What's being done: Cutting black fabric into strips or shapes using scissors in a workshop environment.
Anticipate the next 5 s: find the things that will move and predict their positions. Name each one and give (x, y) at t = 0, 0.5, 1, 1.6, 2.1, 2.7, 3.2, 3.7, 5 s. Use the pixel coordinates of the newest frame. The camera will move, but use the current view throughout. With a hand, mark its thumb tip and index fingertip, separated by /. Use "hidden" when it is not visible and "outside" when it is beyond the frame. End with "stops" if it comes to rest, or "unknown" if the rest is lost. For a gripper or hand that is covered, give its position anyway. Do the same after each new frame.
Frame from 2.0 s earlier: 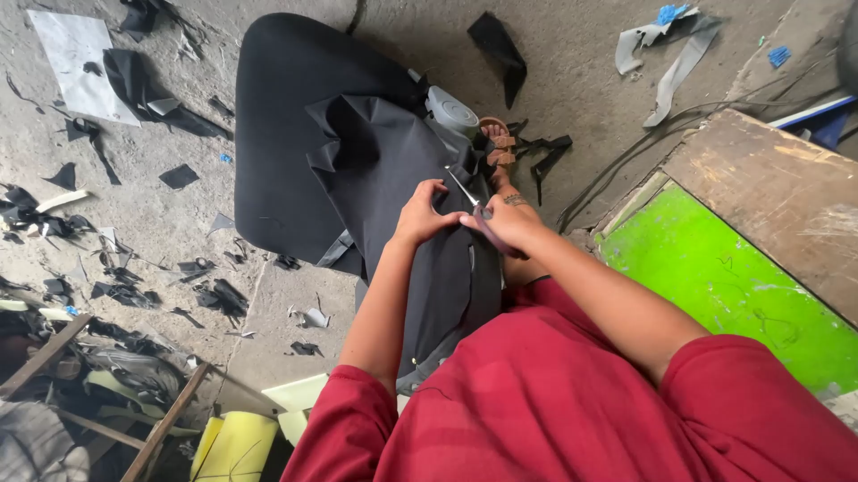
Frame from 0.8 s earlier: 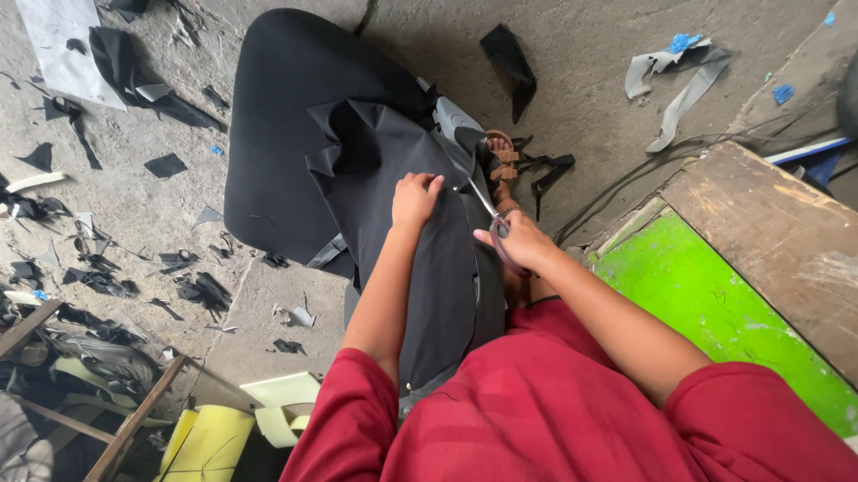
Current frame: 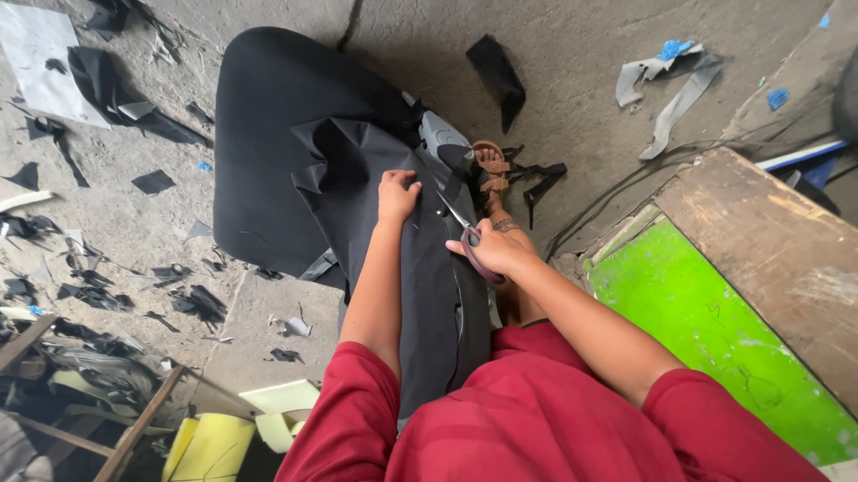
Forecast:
scissors with maroon handles: (469, 237) (450, 211) (452, 210) (448, 205) (436, 196) (427, 186) (426, 176) (417, 173) (568, 239)
black fabric sheet: (406, 248) (408, 237) (408, 236) (405, 232) (403, 228) (405, 227) (405, 227) (404, 229) (362, 286)
left hand: (419, 183)/(415, 172) (419, 150)/(395, 150) (412, 144)/(411, 145) (416, 174)/(414, 160) (422, 172)/(412, 157) (422, 173)/(414, 157) (418, 174)/(416, 157) (417, 174)/(416, 159) (421, 363)/(420, 338)
right hand: (445, 241)/(478, 238) (423, 221)/(456, 214) (427, 217)/(454, 212) (419, 204)/(453, 208) (408, 187)/(443, 193) (393, 171)/(441, 182) (395, 165)/(437, 166) (378, 173)/(431, 164) (546, 259)/(563, 234)

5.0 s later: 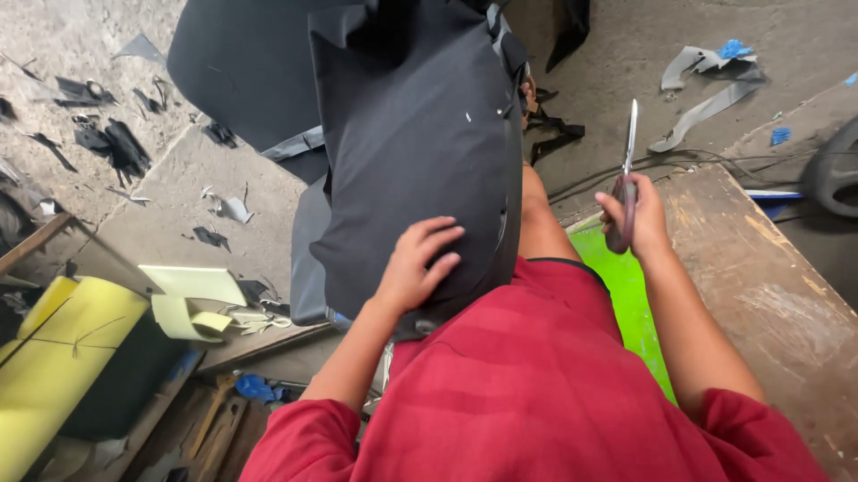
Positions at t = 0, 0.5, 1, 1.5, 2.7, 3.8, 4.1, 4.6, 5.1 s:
scissors with maroon handles: (626, 181) (530, 282) (502, 330) (498, 297) (632, 282) (591, 204) (555, 142) (510, 157) (511, 157)
black fabric sheet: (416, 154) (405, 199) (408, 192) (398, 194) (371, 239) (378, 251) (369, 228) (376, 218) (375, 224)
left hand: (456, 256)/(461, 230) (496, 228)/(502, 214) (493, 225)/(501, 203) (494, 228)/(504, 208) (475, 284)/(479, 259) (485, 270)/(495, 267) (492, 249)/(500, 249) (507, 235)/(509, 242) (504, 242)/(506, 246)
right hand: (597, 195)/(619, 176) (503, 287)/(524, 274) (445, 340)/(511, 316) (462, 288)/(513, 284) (602, 288)/(614, 271) (613, 228)/(588, 220) (580, 158)/(557, 159) (538, 164)/(521, 178) (537, 165)/(531, 177)

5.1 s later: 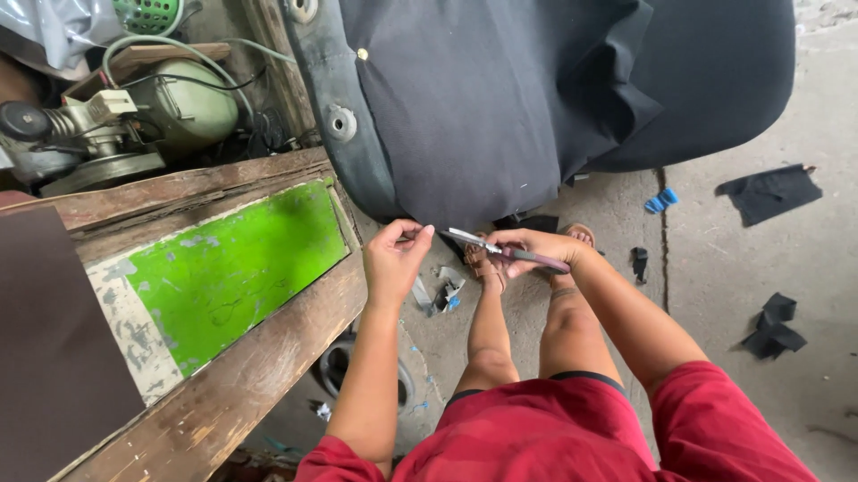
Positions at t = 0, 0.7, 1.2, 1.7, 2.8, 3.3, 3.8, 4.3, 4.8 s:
scissors with maroon handles: (505, 250) (481, 246) (467, 252) (443, 262) (432, 281) (430, 273) (420, 256) (416, 260) (438, 327)
black fabric sheet: (483, 94) (476, 100) (474, 102) (468, 103) (458, 105) (469, 98) (471, 91) (478, 87) (491, 76)
left hand: (430, 230)/(422, 229) (432, 233)/(425, 232) (432, 232)/(426, 232) (422, 239)/(418, 240) (376, 223)/(375, 229) (406, 151)/(339, 79) (399, 149)/(347, 86) (398, 149)/(347, 89) (399, 145)/(354, 86)
right hand: (503, 278)/(478, 256) (479, 274)/(464, 255) (457, 273)/(454, 257) (446, 280)/(420, 256) (433, 292)/(412, 287) (439, 277)/(413, 283) (424, 259)/(406, 268) (413, 261)/(401, 270) (422, 341)/(437, 340)

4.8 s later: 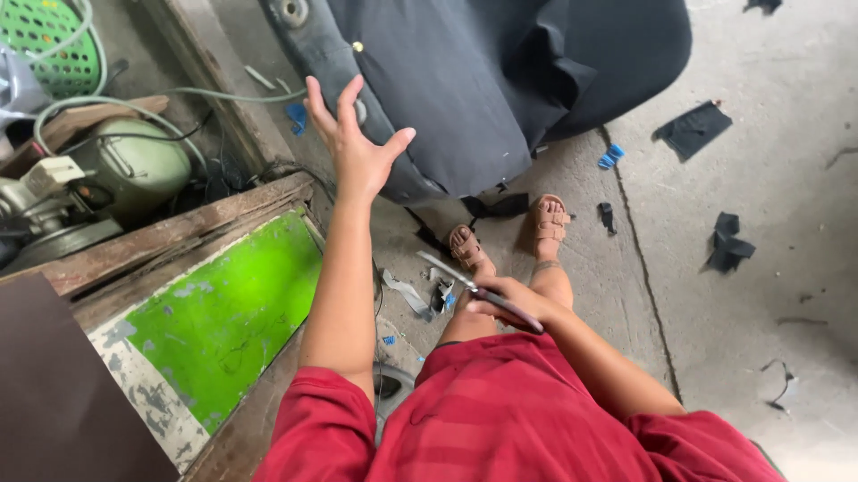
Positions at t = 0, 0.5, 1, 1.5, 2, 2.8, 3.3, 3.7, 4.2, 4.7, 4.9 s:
scissors with maroon handles: (479, 291) (593, 268) (574, 204) (423, 129) (410, 107) (355, 32) (382, 54) (397, 81) (395, 76) (394, 75) (393, 68)
black fabric sheet: (459, 80) (459, 80) (459, 80) (450, 30) (453, 43) (441, 24) (424, 14) (430, 15) (432, 10) stops
left hand: (408, 131)/(363, 82) (416, 125)/(367, 84) outside outside outside outside (310, 9)/(318, 21) (329, 23)/(333, 45) (339, 24)/(340, 46) (344, 35)/(344, 49) (342, 37)/(344, 51)
right hand: (467, 306)/(480, 304) (574, 260)/(579, 271) (548, 200)/(553, 206) (398, 123)/(411, 134) (384, 93)/(404, 106) (328, 34)/(335, 65) (371, 49)/(365, 94) (397, 59)/(386, 111) (396, 53)/(385, 104) (390, 51)/(380, 103) (387, 44)/(379, 95)

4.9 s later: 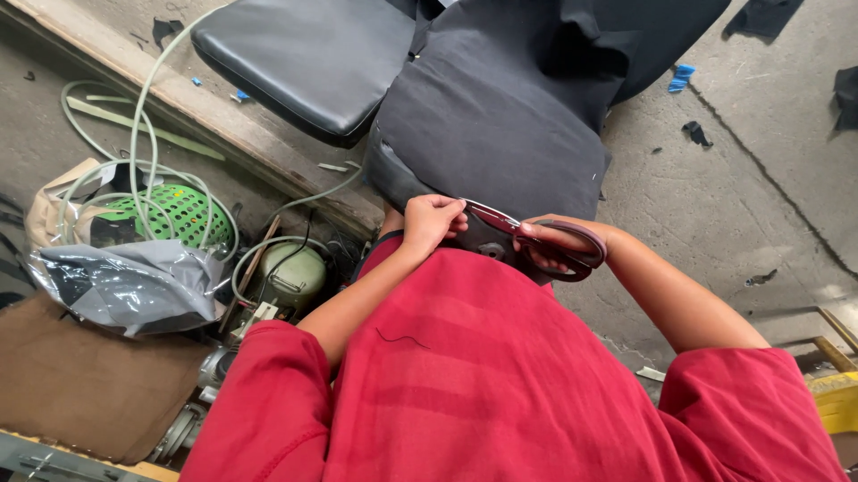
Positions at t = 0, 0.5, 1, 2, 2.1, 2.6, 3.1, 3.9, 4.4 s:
scissors with maroon handles: (527, 234) (523, 228) (505, 221) (474, 207) (470, 204) (551, 192) (590, 278) (576, 274) (581, 281)
left hand: (464, 206)/(462, 205) (463, 206)/(463, 207) (461, 216)/(463, 214) (452, 224)/(453, 221) (449, 227)/(449, 224) (405, 147)/(414, 136) (386, 145)/(394, 145) (387, 124)/(394, 118) (397, 104)/(385, 111)
right hand: (518, 224)/(523, 253) (512, 224)/(518, 247) (493, 214)/(499, 239) (459, 198)/(467, 224) (456, 195)/(465, 225) (552, 187)/(537, 202) (570, 265)/(577, 264) (542, 250)/(580, 263) (569, 255)/(586, 268)

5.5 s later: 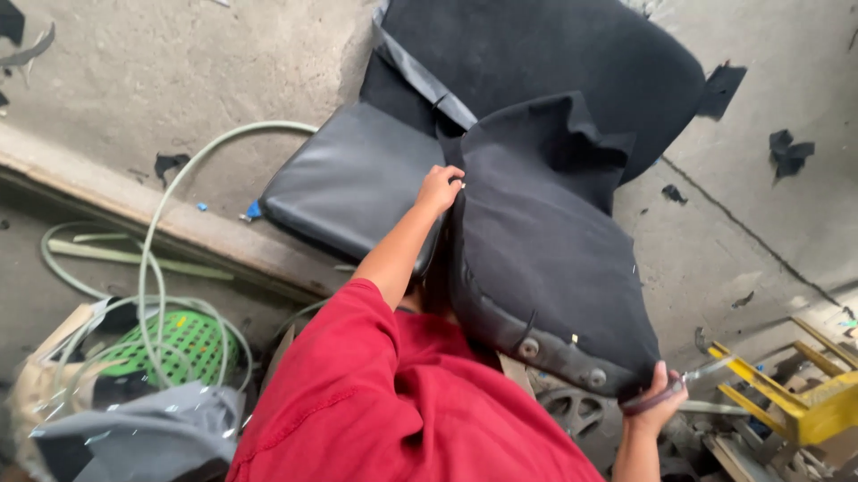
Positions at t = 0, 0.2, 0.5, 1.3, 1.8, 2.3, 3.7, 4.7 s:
scissors with maroon handles: (674, 384) (687, 381) (688, 384) (459, 207) (460, 192) (459, 189) (480, 155) (490, 145)
black fabric sheet: (552, 225) (557, 224) (554, 229) (552, 211) (550, 205) (552, 201) (557, 183) (548, 165)
left hand: (457, 181)/(465, 174) (478, 168)/(453, 149) (456, 160)/(443, 149) (461, 167)/(466, 156) (466, 168)/(468, 158) (464, 166)/(466, 154) (471, 144)/(474, 133) (453, 149)/(457, 138)
right hand: (667, 363)/(671, 368) (670, 365)/(681, 372) (678, 374)/(675, 376) (457, 182)/(445, 214) (460, 162)/(451, 191) (456, 160)/(451, 187) (486, 131)/(464, 162) (488, 118)/(477, 147)

